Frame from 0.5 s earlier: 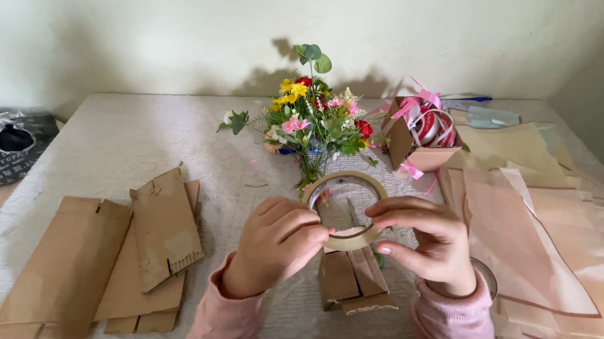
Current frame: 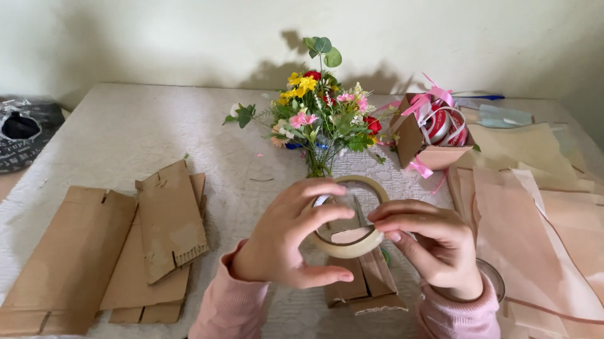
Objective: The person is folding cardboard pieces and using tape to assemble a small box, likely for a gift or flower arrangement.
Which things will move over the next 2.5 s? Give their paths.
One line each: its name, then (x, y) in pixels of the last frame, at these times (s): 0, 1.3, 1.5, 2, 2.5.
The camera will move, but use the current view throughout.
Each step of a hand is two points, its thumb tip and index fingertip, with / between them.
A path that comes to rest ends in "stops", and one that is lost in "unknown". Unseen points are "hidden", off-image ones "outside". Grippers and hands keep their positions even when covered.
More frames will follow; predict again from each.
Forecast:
left hand: (355, 278)/(350, 216) (358, 273)/(350, 194) (357, 234)/(342, 188) (352, 224)/(335, 180) (350, 227)/(341, 193)
right hand: (391, 230)/(378, 230) (381, 223)/(390, 193) (382, 222)/(359, 194) (372, 242)/(347, 206) (369, 248)/(347, 232)

